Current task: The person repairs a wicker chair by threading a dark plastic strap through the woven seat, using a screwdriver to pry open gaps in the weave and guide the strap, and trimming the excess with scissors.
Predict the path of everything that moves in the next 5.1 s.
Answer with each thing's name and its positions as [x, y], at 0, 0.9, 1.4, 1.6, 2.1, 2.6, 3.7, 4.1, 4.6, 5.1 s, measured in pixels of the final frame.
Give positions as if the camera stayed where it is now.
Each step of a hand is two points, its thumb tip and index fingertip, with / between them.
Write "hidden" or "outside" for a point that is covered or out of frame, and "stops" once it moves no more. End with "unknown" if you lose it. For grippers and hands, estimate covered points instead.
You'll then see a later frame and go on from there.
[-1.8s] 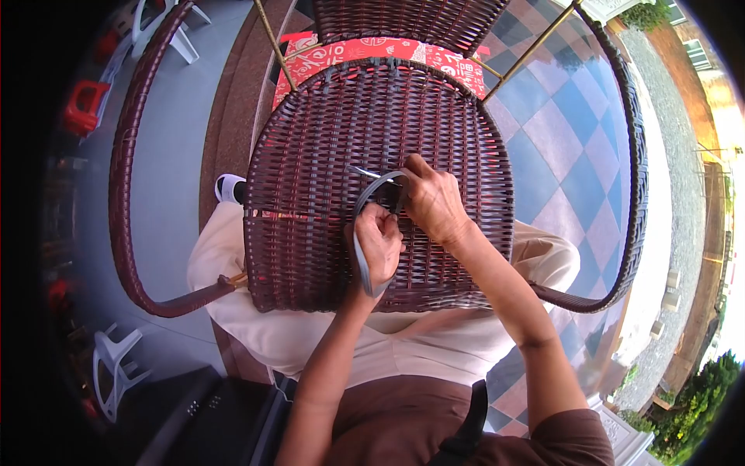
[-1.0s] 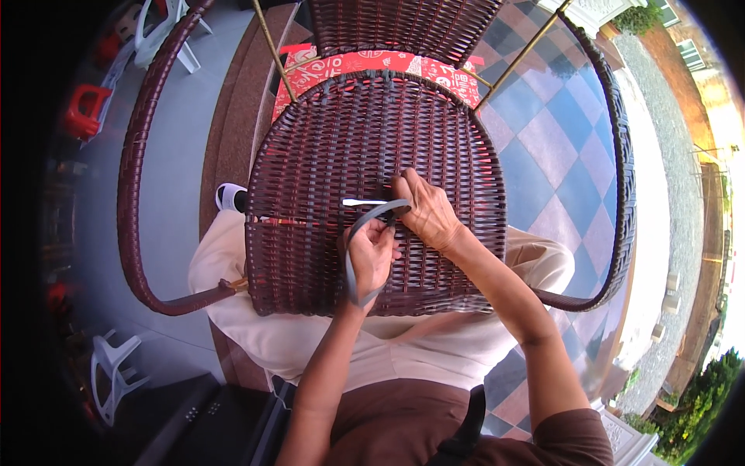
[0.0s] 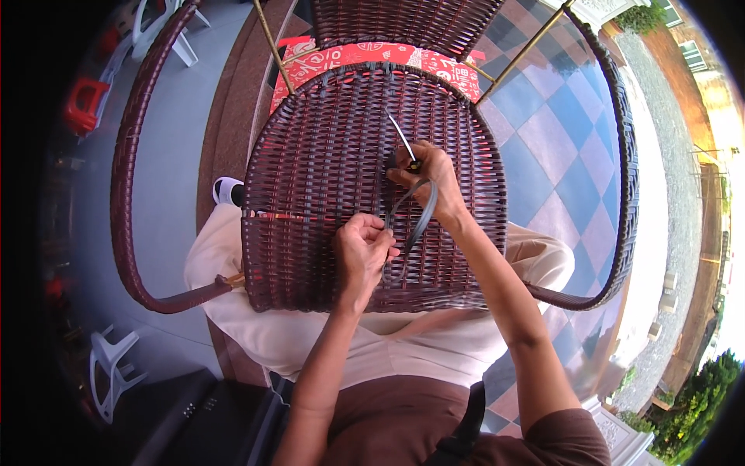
dark grey plastic strap: [427, 210] [358, 260] [353, 241] [359, 197] [359, 170] [389, 189] [363, 268] [377, 245] [379, 247] [428, 151]
yellow-handled screwdriver: [413, 161] [453, 119] [463, 131] [445, 194] [416, 206] [444, 203] [427, 273] [459, 221] [421, 169] [508, 102]
left hand: [390, 229]/[385, 225] [355, 291]/[367, 297] [304, 235]/[324, 194] [320, 198]/[335, 150] [343, 184]/[348, 140] [363, 178]/[357, 166] [318, 234]/[336, 243] [357, 277]/[380, 291] [371, 285]/[392, 298] [394, 247]/[409, 256]
right hand: [392, 174]/[404, 167] [425, 121]/[438, 126] [438, 128]/[447, 121] [420, 201]/[421, 192] [382, 205]/[387, 189] [408, 193]/[413, 177] [392, 290]/[391, 281] [424, 213]/[423, 200] [400, 168]/[401, 174] [478, 86]/[475, 96]

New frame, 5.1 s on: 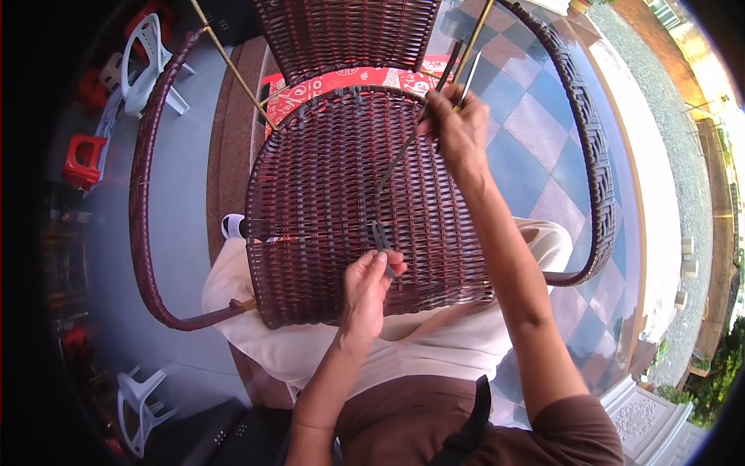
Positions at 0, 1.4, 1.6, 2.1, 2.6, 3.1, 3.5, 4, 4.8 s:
dark grey plastic strap: [396, 161] [367, 101] [362, 95] [361, 97] [371, 95] [423, 163] [381, 240] [366, 245] [319, 251]
yellow-handled screwdriver: [462, 99] hidden hidden hidden hidden [452, 100] [438, 173] [437, 180] [436, 189]
left hand: [381, 253]/[398, 260] [378, 209]/[369, 217] [364, 192]/[358, 188] [366, 172]/[364, 175] [373, 165]/[371, 176] [375, 208]/[381, 213] [365, 318]/[369, 316] [325, 307]/[335, 293] [367, 277]/[372, 277]
right hand: [430, 91]/[430, 101] outside outside outside outside [401, 90]/[399, 102] [398, 161]/[399, 170] [394, 181]/[401, 176] [421, 207]/[428, 193]

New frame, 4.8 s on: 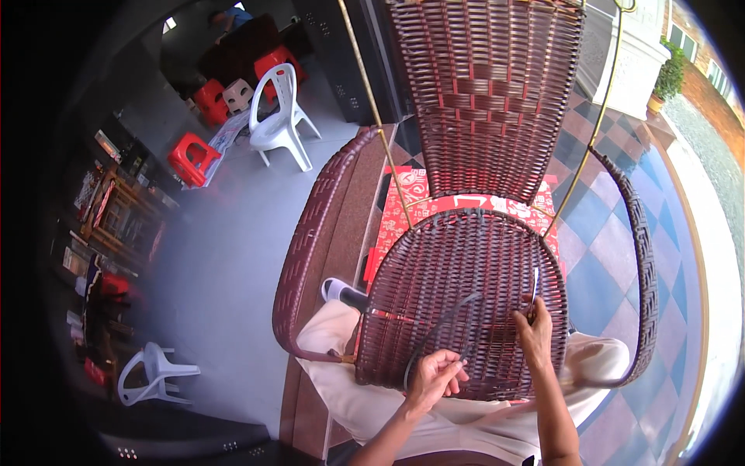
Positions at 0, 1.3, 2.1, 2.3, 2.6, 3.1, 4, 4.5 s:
dark grey plastic strap: [428, 332] hidden hidden hidden hidden hidden [440, 308] [435, 310]
teal-handled scissors: hidden [502, 437] hidden hidden hidden hidden [562, 402] [527, 405]
left hand: [462, 362]/[465, 363] [458, 334]/[458, 331] [447, 335]/[450, 332] [455, 332]/[455, 329] [458, 334]/[455, 336] [459, 336]/[457, 338] [478, 351]/[483, 356] [477, 362]/[482, 362]
right hand: [517, 315]/[525, 305] [509, 445]/[509, 446] [495, 438]/[495, 440] [498, 438]/[497, 441] [497, 439]/[495, 443] [510, 434]/[507, 437] [547, 443]/[563, 409] [510, 433]/[532, 415]

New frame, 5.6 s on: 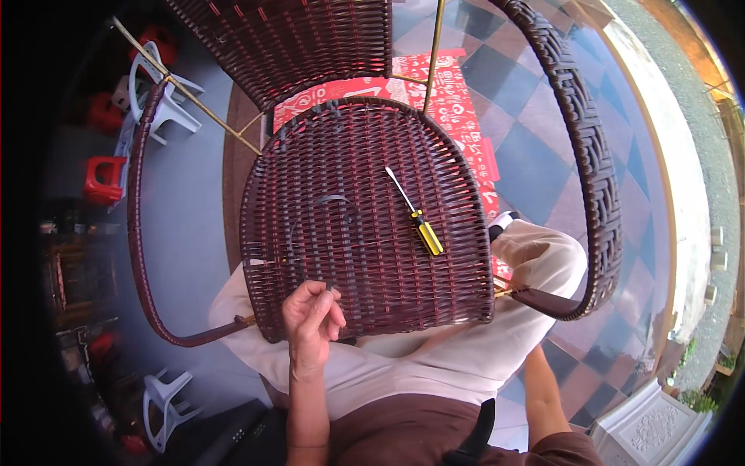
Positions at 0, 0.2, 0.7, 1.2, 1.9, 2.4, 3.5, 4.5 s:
dark grey plastic strap: [291, 233] [293, 229] [292, 227] [309, 285] [288, 315] [280, 322] [377, 306] [373, 306]
yellow-handled screwdriver: [417, 214] [417, 214] [417, 214] [417, 214] [417, 214] [417, 214] [417, 214] [400, 238]
left hand: [328, 291]/[336, 294] [320, 288]/[328, 290] [298, 283]/[305, 284] [218, 346]/[225, 345] [184, 393]/[191, 389] [165, 394]/[166, 388] [367, 214]/[374, 226] [365, 214]/[373, 225]
right hand: [523, 306]/[523, 311] [511, 311]/[512, 317] [590, 366]/[589, 354] [363, 221]/[364, 211] [381, 332]/[364, 320] [357, 256]/[346, 238] [419, 274]/[415, 252] [410, 252]/[403, 229]

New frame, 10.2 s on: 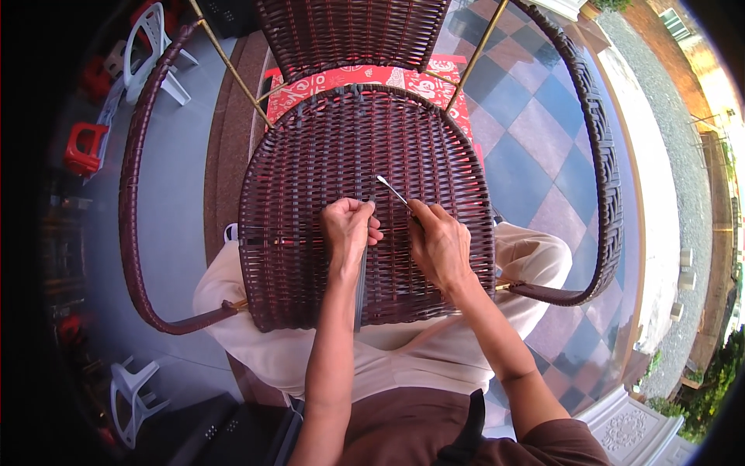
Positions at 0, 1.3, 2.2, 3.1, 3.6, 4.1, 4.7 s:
dark grey plastic strap: [361, 285] [363, 284] [361, 282] [362, 284] [361, 282] [357, 283] [380, 276]
left hand: [370, 200]/[372, 211] [374, 197]/[372, 178] [374, 200]/[369, 177] [371, 197]/[368, 170] [373, 193]/[362, 175] [374, 192]/[360, 182] [374, 202]/[375, 211]

